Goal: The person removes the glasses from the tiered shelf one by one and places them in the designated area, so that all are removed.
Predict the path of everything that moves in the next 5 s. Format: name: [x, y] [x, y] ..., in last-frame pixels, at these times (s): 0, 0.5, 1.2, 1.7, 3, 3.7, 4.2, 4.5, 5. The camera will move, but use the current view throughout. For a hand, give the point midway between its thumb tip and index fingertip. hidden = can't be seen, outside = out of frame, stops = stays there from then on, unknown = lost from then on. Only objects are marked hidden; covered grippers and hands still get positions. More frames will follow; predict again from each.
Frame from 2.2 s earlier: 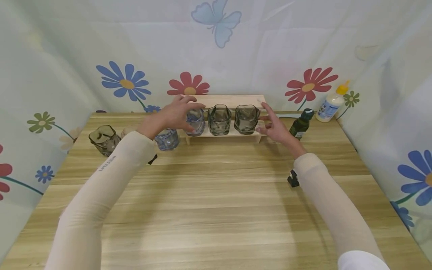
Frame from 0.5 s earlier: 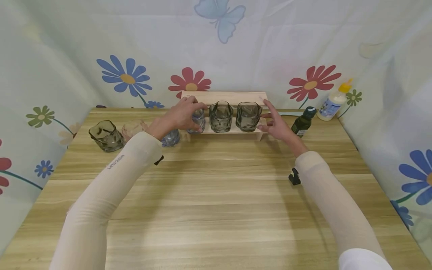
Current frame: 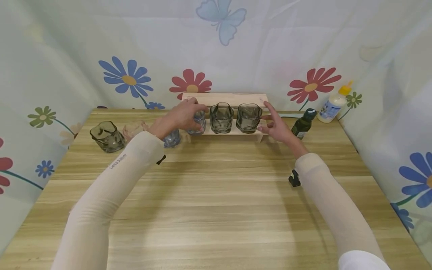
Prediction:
blue faceted glass: [196, 122] [195, 122] [193, 127] [184, 139] [142, 160] [120, 162] [110, 160] [107, 160] [105, 159]
left hand: [202, 122] [201, 124] [200, 127] [190, 137] [151, 156] [128, 154] [118, 153] [115, 152] [113, 152]

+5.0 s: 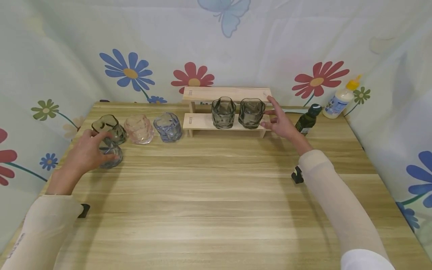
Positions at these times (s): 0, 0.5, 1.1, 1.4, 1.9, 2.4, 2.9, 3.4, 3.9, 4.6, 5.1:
left hand: [115, 147] [114, 147] [125, 129] [152, 121] [188, 117] [206, 114] [221, 115] [227, 116] [228, 117] stops

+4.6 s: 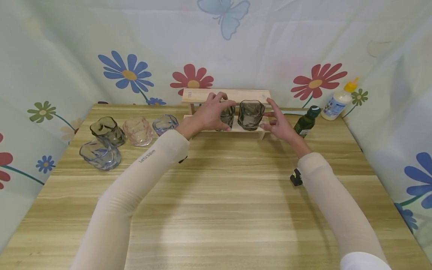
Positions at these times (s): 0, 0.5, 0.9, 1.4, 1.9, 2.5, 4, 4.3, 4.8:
dark green faceted glass: [224, 116] [223, 117] [223, 118] [223, 120] [222, 125] [215, 134] [160, 155] [152, 155] [140, 155]
left hand: [230, 118] [229, 119] [230, 119] [230, 118] [229, 124] [223, 135] [169, 155] [161, 155] [150, 154]

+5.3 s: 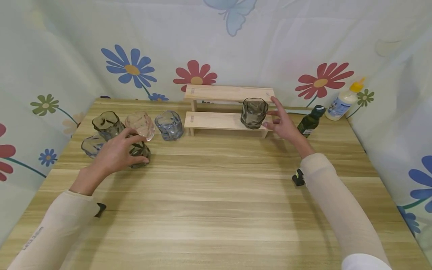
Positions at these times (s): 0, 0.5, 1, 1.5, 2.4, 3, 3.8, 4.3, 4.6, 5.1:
dark green faceted glass: [136, 152] [133, 153] [131, 153] [129, 152] [124, 150] stops
left hand: [145, 150] [141, 150] [139, 149] [135, 149] [156, 127] [208, 117] [247, 110] [255, 108] stops

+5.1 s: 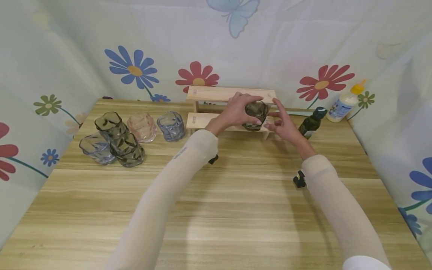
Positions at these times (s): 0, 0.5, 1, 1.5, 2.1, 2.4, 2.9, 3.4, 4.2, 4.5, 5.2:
smoky green faceted glass: [254, 116] [251, 117] [251, 118] [242, 122] [223, 136] [211, 141] [190, 149] [174, 150] [167, 153] [165, 154] [160, 151]
left hand: [257, 111] [254, 113] [254, 115] [245, 119] [227, 135] [215, 141] [195, 148] [180, 148] [172, 150] [169, 150] [162, 147]

